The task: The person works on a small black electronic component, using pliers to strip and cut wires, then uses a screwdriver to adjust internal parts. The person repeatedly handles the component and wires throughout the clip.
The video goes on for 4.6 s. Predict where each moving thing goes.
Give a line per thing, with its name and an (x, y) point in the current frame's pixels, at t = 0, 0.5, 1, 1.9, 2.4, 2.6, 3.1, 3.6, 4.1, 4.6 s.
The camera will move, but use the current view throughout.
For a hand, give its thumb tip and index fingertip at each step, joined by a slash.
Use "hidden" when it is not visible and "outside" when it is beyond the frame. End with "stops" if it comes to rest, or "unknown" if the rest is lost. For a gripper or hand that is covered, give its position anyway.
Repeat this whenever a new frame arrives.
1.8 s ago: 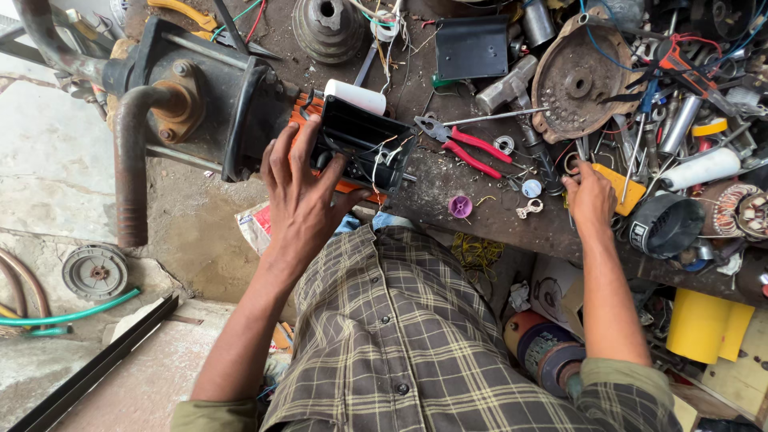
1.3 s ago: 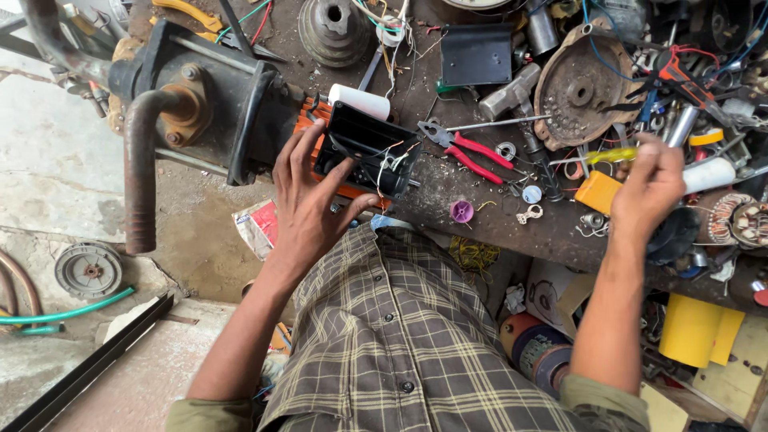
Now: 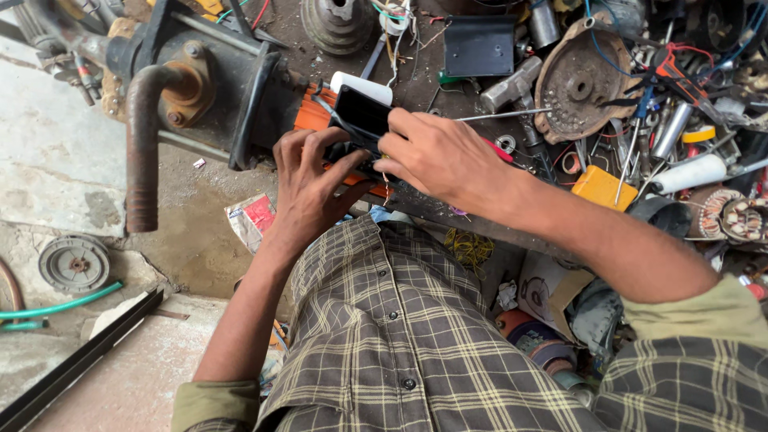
left hand: (368, 189)/(363, 155) (354, 188)/(347, 158) (351, 185)/(348, 152) (351, 188)/(345, 153) (354, 185)/(345, 150) (349, 185)/(345, 151) (348, 188)/(349, 153) (345, 185)/(342, 164) (338, 169)/(339, 164) (341, 162)/(345, 164)
right hand: (383, 170)/(396, 145) (369, 173)/(375, 163) (374, 168)/(384, 155) (388, 168)/(398, 153) (388, 161)/(401, 149) (361, 167)/(372, 160) (361, 179)/(368, 169) (373, 171)/(374, 158) (368, 172)/(370, 160) (419, 166)/(428, 152)

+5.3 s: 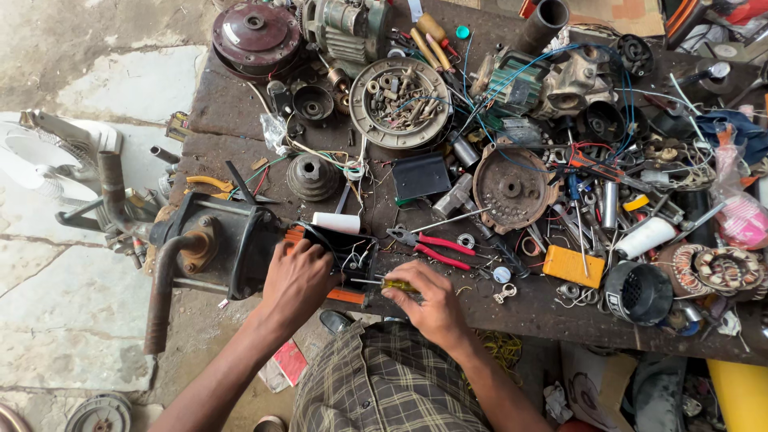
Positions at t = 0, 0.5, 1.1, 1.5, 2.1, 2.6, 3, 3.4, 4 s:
yellow-handled screwdriver: (391, 283) (408, 282) (428, 294) (435, 288) (457, 274) (457, 283) (452, 289) (446, 288) hidden
small black terminal block: hidden hidden (411, 285) (415, 287) (433, 283) (433, 284) (434, 285) (411, 284) (264, 320)
left hand: (342, 278)/(325, 267) (348, 308)/(337, 283) (416, 307)/(415, 271) (422, 304)/(418, 272) (440, 295)/(434, 277) (435, 298)/(430, 275) (430, 301)/(435, 276) (411, 302)/(408, 278) (262, 329)/(250, 306)
right hand: (383, 293)/(387, 277) (407, 293)/(400, 280) (431, 283)/(418, 281) (435, 285)/(427, 281) (448, 286)/(442, 277) (443, 286)/(440, 280) (436, 291)/(432, 282) (426, 299)/(428, 294) (376, 300)/(375, 287)

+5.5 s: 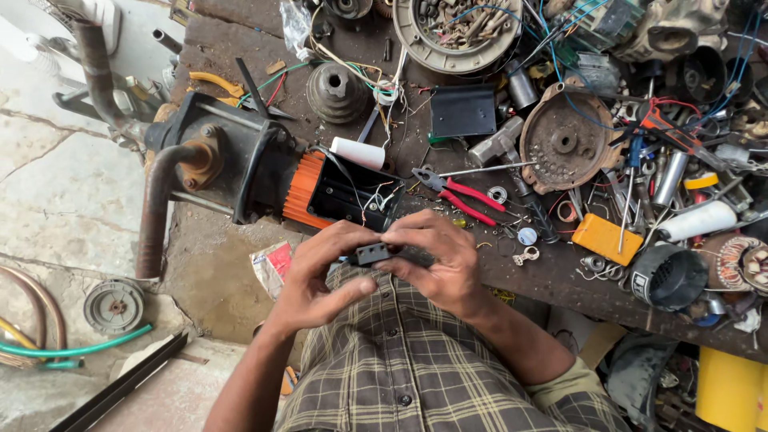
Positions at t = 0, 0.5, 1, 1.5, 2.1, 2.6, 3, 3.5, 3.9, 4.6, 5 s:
yellow-handled screwdriver: hidden (446, 222) (467, 208) (399, 253) (387, 230) (407, 234) (417, 241) (419, 245) (458, 206) hidden hidden
small black terminal block: (372, 253) (329, 213) (340, 207) (344, 207) (345, 207) (346, 209) (355, 217) (366, 228) (316, 207) (324, 184) (359, 195)
left hand: (368, 272)/(371, 242) (333, 227)/(334, 207) (347, 220)/(349, 197) (357, 223)/(348, 201) (357, 217)/(348, 199) (359, 217)/(346, 198) (366, 222)/(347, 203) (383, 231)/(358, 211) (335, 216)/(325, 198) (337, 195)/(335, 179) (365, 205)/(359, 185)
right hand: (380, 269)/(387, 235) (465, 206)/(470, 198) (457, 211)/(468, 197) (395, 255)/(402, 233) (396, 244)/(398, 226) (399, 250)/(401, 241) (406, 254)/(413, 245) (419, 258)/(434, 243) (452, 212)/(458, 201) (385, 195)/(385, 185) (382, 197)/(373, 173)

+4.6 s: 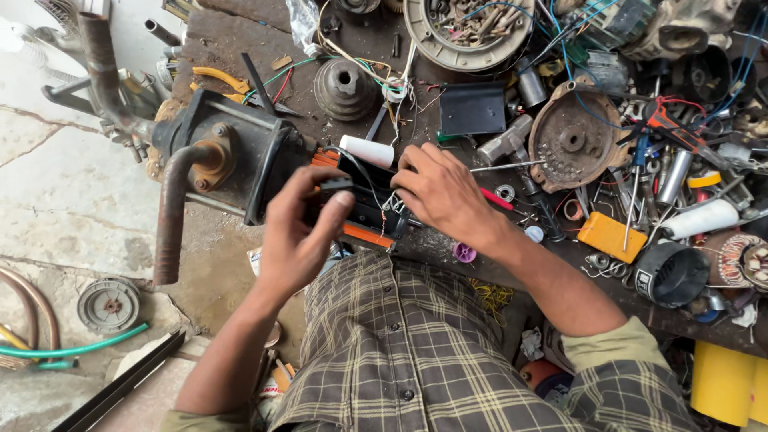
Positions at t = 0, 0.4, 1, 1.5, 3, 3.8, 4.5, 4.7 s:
small black terminal block: (336, 186) (369, 195) (353, 197) (357, 199) (351, 210) (347, 203) (357, 197) (358, 197)
thin white motor wires: (392, 204) (388, 192) (375, 204) (371, 204) (368, 216) (369, 212) (373, 202) (372, 202)
left hand: (351, 197)/(347, 181) (376, 206)/(369, 185) (362, 210)/(354, 191) (362, 210)/(354, 194) (355, 235)/(350, 209) (345, 215)/(352, 192) (349, 209)/(354, 187) (349, 211)/(356, 188)
right hand: (395, 195)/(395, 185) (392, 196)/(383, 173) (380, 210)/(383, 203) (376, 206)/(374, 199) (368, 215)/(371, 209) (371, 213)/(371, 206) stops

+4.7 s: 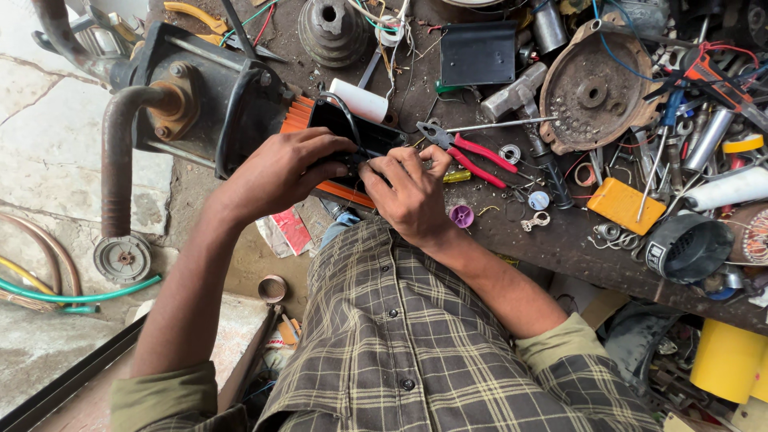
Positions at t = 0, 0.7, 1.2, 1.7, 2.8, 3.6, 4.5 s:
small black terminal block: (353, 160) (361, 165) (359, 166) (362, 166) (388, 164) stops
thin white motor wires: (364, 164) (369, 167) (366, 173) (369, 165) (398, 159) (404, 165) (401, 153)
left hand: (343, 174)/(351, 148) (347, 176)/(361, 154) (345, 175)/(359, 154) (347, 176)/(361, 154) (389, 166)/(396, 149) (392, 158)/(391, 146) (392, 156)/(393, 143)
right hand: (368, 173)/(365, 166) (367, 175)/(377, 176) (369, 180)/(374, 173) (368, 174)/(384, 182) (399, 165)/(405, 152) (410, 180)/(414, 168) (411, 153)/(417, 145)

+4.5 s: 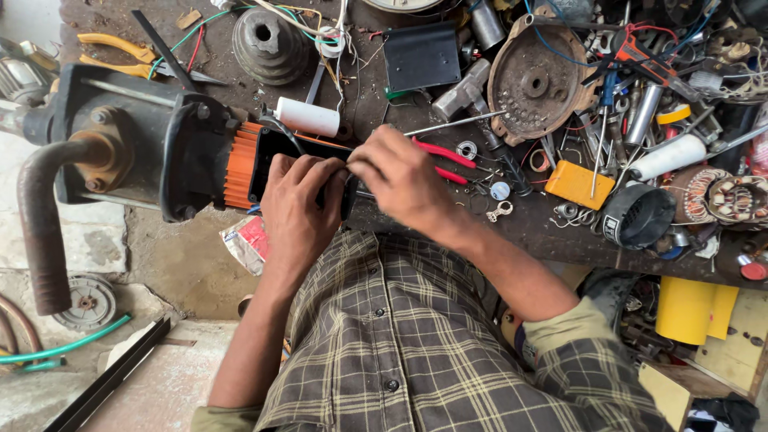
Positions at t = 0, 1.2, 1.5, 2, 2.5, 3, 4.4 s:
red-handled pliers: (442, 160) (400, 140) (357, 161) (375, 157) (400, 168) (385, 189) (375, 172)
small black terminal block: (344, 180) (337, 185) (328, 186) (330, 185) (330, 185) (326, 179) (324, 184)
thin white motor wires: (350, 169) (345, 174) (334, 182) (335, 179) (336, 180) hidden hidden
left hand: (341, 173)/(340, 161) (336, 185)/(330, 170) (332, 185)/(326, 170) (335, 185)/(326, 175) (331, 182)/(324, 175) (331, 176)/(321, 163) (343, 179)/(330, 171)
right hand: (360, 167)/(364, 159) (484, 129)/(502, 121) (453, 128)/(453, 130) (454, 129)/(472, 122) (455, 151)/(496, 161) (410, 215)/(425, 205) (396, 202)/(427, 194)

